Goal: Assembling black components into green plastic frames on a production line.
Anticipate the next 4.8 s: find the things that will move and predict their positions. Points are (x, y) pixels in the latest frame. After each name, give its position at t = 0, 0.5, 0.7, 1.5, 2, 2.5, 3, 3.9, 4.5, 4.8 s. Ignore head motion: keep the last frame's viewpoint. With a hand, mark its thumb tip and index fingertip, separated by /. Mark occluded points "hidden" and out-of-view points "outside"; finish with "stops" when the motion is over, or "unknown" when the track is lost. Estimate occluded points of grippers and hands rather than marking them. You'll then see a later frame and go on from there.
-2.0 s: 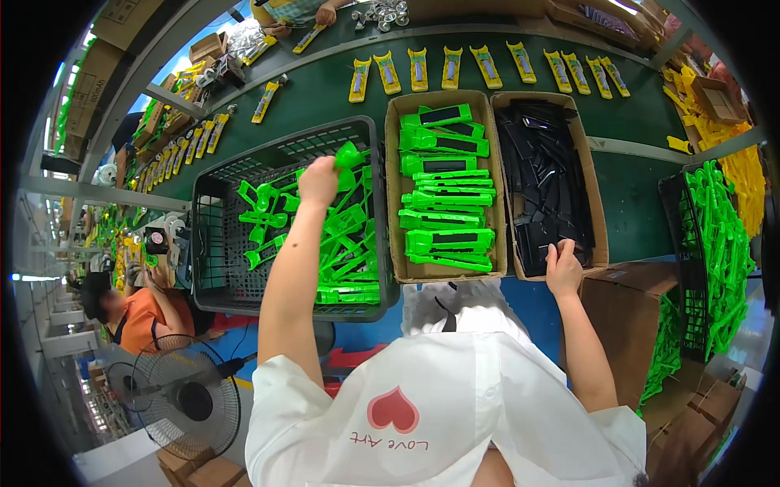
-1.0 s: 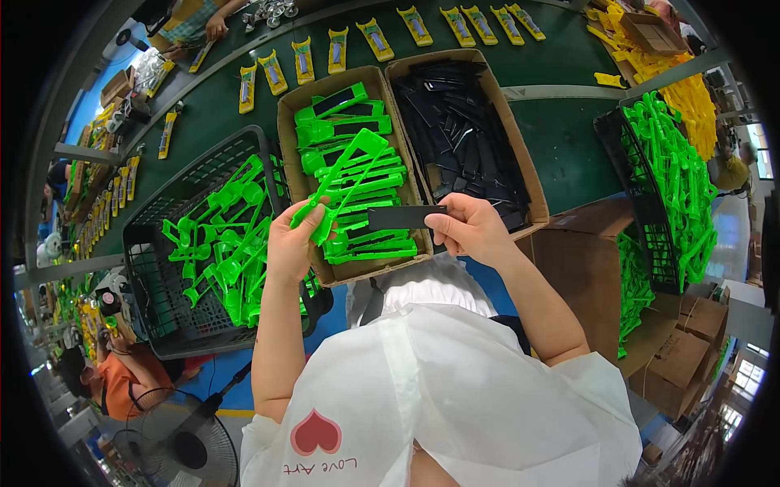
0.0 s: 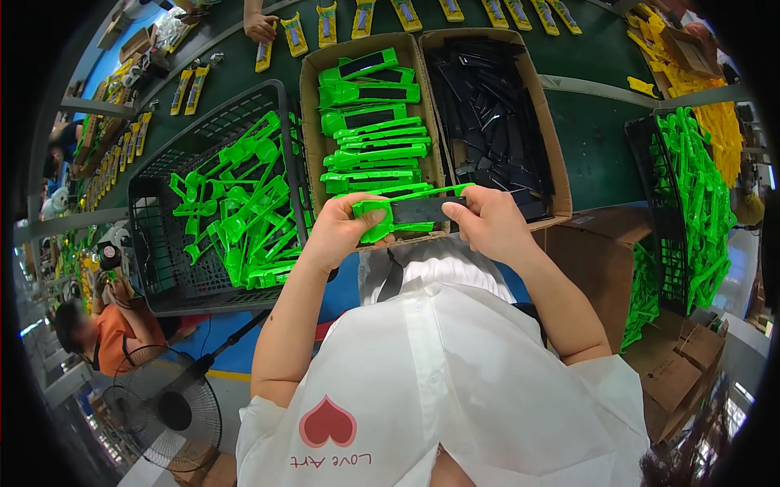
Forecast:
green plastic frame: (412, 211) (412, 209) (411, 201) (382, 197) (382, 182) stops
black rectangular panel: (427, 211) (420, 207) (417, 200) (386, 196) (390, 181) stops
green plastic frame: hidden hidden hidden hidden hidden hidden (263, 138) (325, 209) (406, 157) (402, 192)
black rectangular panel: hidden hidden hidden hidden (530, 177) (525, 180) (522, 178) (493, 175) (433, 188) (441, 207)
left hand: (383, 212)/(388, 205) (384, 214)/(388, 206) (394, 211)/(388, 207) (371, 235)/(364, 185) (315, 174)/(301, 156) (262, 159)/(258, 152) (262, 141)/(254, 126) (273, 191)/(275, 175) (378, 188)/(399, 181) (374, 202)/(380, 193)
right hand: (448, 206)/(465, 217) (438, 200)/(457, 197) (435, 194)/(455, 192) (454, 210)/(462, 195) (529, 165)/(533, 172) (516, 184)/(526, 181) (516, 183)/(524, 180) (489, 182)/(490, 181) (446, 201)/(451, 197) (460, 202)/(463, 208)

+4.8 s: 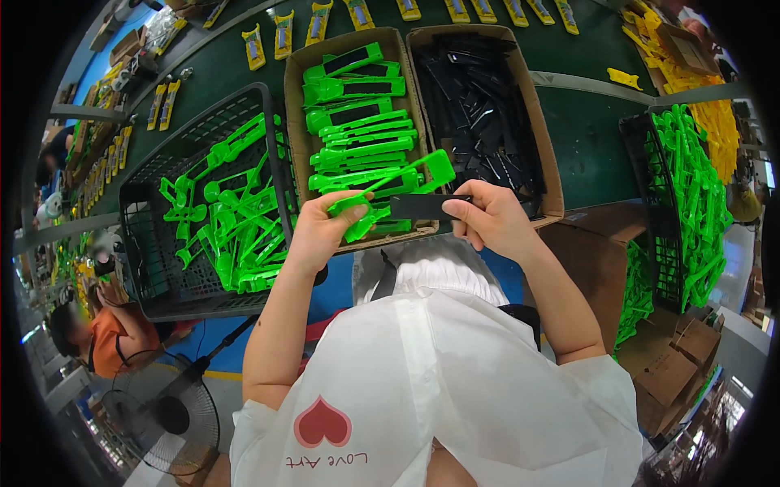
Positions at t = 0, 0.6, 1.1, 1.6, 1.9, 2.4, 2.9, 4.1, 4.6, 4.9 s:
green plastic frame: (390, 192) (382, 214) (381, 217) (388, 216) (397, 217) (378, 219) stops
black rectangular panel: (430, 207) (403, 209) (397, 212) (396, 217) (398, 223) (382, 217) stops
green plastic frame: hidden hidden hidden hidden hidden hidden hidden (355, 153) (370, 157) (373, 157)
black rectangular panel: hidden hidden hidden hidden hidden hidden (506, 160) (401, 172) (407, 186) (405, 188)
left hand: (360, 204)/(367, 196) (366, 219)/(369, 212) (361, 221)/(365, 216) (381, 225)/(364, 225) (392, 220)/(379, 222) (355, 212)/(352, 157) (220, 221)/(219, 204) (339, 192)/(360, 176) (351, 199)/(373, 186) (352, 200)/(374, 186)
right hand: (447, 204)/(451, 209) (419, 199)/(436, 198) (410, 201)/(436, 193) (408, 215)/(433, 206) (403, 227)/(430, 207) (495, 178)/(513, 168) (506, 171)/(509, 161) (416, 172)/(417, 150) (447, 193)/(437, 191) (432, 183)/(431, 181)

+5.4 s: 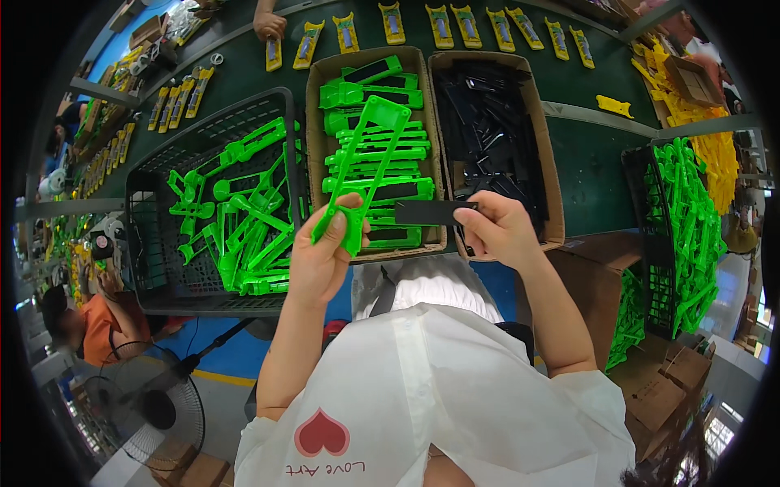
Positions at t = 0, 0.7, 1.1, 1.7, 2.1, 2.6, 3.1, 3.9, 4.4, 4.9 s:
green plastic frame: (364, 170) (390, 235) (388, 233) (397, 232) (375, 223) stops
black rectangular panel: (435, 213) (406, 232) (400, 229) (405, 237) (379, 221) stops
green plastic frame: hidden hidden hidden hidden hidden hidden (220, 146) (350, 174) (399, 190) (395, 230)
black rectangular panel: hidden hidden hidden hidden hidden (507, 193) (441, 207) (462, 192) (425, 219) (413, 228)
left hand: (348, 216)/(363, 201) (368, 236)/(372, 231) (364, 236)/(369, 229) (399, 241)/(383, 232) (360, 206)/(353, 158) (268, 159)/(263, 153) (223, 136)/(203, 122) (333, 207)/(336, 196) (370, 219)/(379, 211) (371, 229)/(377, 224)
right hand: (456, 215)/(457, 222) (430, 225)/(438, 232) (423, 220)/(452, 214) (410, 244)/(433, 219) (517, 207)/(527, 193) (512, 197)/(513, 196) (453, 215)/(458, 219) (452, 194)/(449, 207) (448, 209)/(447, 222) (437, 224)/(443, 230)

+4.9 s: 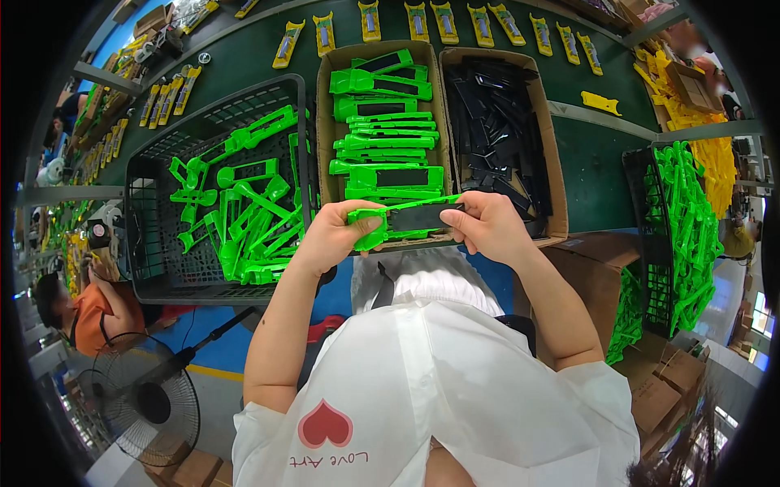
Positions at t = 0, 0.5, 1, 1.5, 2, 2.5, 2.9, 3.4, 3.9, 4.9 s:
green plastic frame: (405, 219) (407, 216) (407, 222) (401, 220) (379, 120) (378, 113) stops
black rectangular panel: (423, 217) (424, 215) (415, 219) (408, 222) (389, 118) (383, 111) stops
green plastic frame: hidden hidden hidden hidden hidden hidden (252, 177) (358, 150) (380, 168) (407, 220)
black rectangular panel: hidden hidden hidden hidden hidden (510, 196) (465, 184) (472, 165) (427, 212) (413, 217)
left hand: (380, 218)/(386, 214) (382, 212)/(388, 209) (381, 222)/(388, 216) (403, 231)/(379, 228) (392, 151)/(387, 118) (278, 159)/(271, 161) (247, 176)/(241, 173) (343, 192)/(364, 181) (360, 206)/(370, 194) (376, 225)/(376, 216)
right hand: (445, 214)/(450, 221) (446, 215)/(451, 223) (439, 212)/(466, 204) (422, 221)/(442, 209) (491, 197)/(499, 186) (519, 197)/(521, 196) (472, 195)/(475, 195) (460, 181)/(460, 177) (449, 201)/(451, 211) (428, 212)/(447, 211)

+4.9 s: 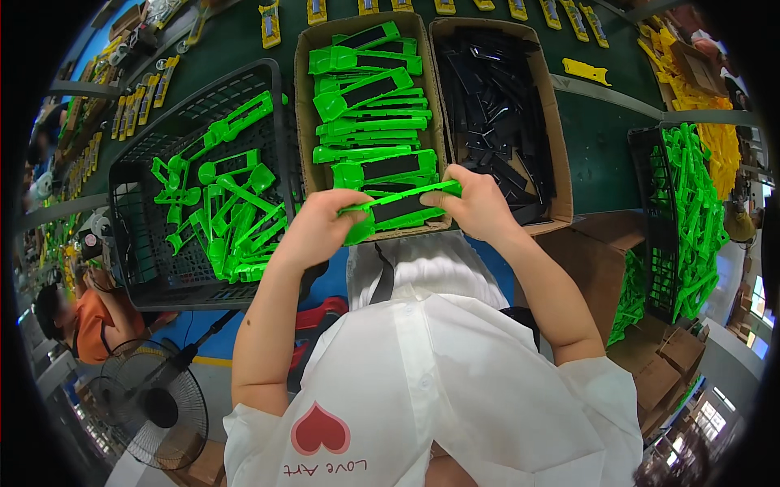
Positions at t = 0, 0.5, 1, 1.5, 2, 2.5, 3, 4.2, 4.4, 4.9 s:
green plastic frame: (400, 209) (408, 212) (366, 183) (391, 209) (402, 213) (410, 204) (398, 152) (385, 138) stops
black rectangular panel: (406, 206) (414, 209) (508, 156) (407, 203) (408, 210) (417, 205) (407, 154) (393, 144) stops
green plastic frame: hidden hidden hidden hidden hidden hidden hidden (269, 170) (379, 179) (368, 204)
black rectangular panel: hidden hidden hidden hidden hidden hidden hidden (429, 191) (402, 219) (397, 212)
left hand: (367, 217)/(366, 206) (403, 212)/(377, 216) (339, 202)/(348, 197) (366, 213)/(369, 205) (375, 220)/(373, 208) (400, 203)/(391, 201) (394, 137)/(373, 104) (257, 211)/(275, 195) (348, 191)/(367, 180) (350, 193)/(354, 180)
right hand: (422, 201)/(443, 197) (447, 187)/(443, 187) (528, 162)/(526, 172) (430, 198)/(444, 210) (428, 200)/(443, 205) (413, 214)/(441, 184) (520, 179)/(524, 173) (434, 185)/(436, 169) (404, 197)/(397, 172) (441, 191)/(442, 197)

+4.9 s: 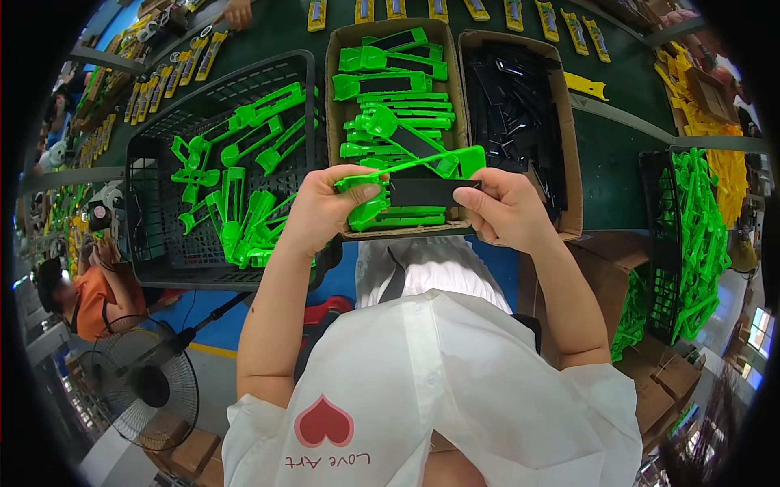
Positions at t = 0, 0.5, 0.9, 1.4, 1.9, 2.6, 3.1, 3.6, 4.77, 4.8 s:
green plastic frame: (408, 139) (408, 139) (408, 139) (408, 139) (383, 167) (388, 132) stops
black rectangular panel: (416, 144) (416, 144) (416, 144) (416, 144) (392, 169) (394, 132) stops
green plastic frame: (408, 183) (402, 193) (421, 204) (424, 224) (418, 202) (418, 202) (418, 202) hidden hidden hidden
black rectangular panel: (434, 192) (421, 189) (425, 202) (432, 224) (427, 200) (427, 200) (427, 200) hidden hidden hidden
green plastic frame: (285, 142) (285, 142) (285, 142) (285, 142) (285, 142) (273, 149) (402, 145) (427, 205) (430, 193) (432, 184)
black rectangular panel: hidden hidden hidden hidden (505, 201) (472, 183) (465, 171) (446, 210) (437, 196) (441, 188)
left hand: (373, 186)/(378, 175) (382, 194)/(386, 189) (390, 208)/(379, 201) (403, 221)/(394, 197) (409, 217)/(382, 160) (264, 170)/(259, 165) (384, 188)/(402, 177) (395, 205)/(399, 197) (431, 199)/(420, 194) (428, 183)/(419, 176)
right hand: (462, 192)/(461, 198) (444, 186)/(465, 191) (442, 197)/(457, 189) (450, 196)/(465, 196) (504, 214)/(501, 193) (479, 196)/(478, 193) (457, 170)/(452, 163) (462, 211)/(465, 214) (438, 209)/(455, 193) (443, 203)/(459, 187)

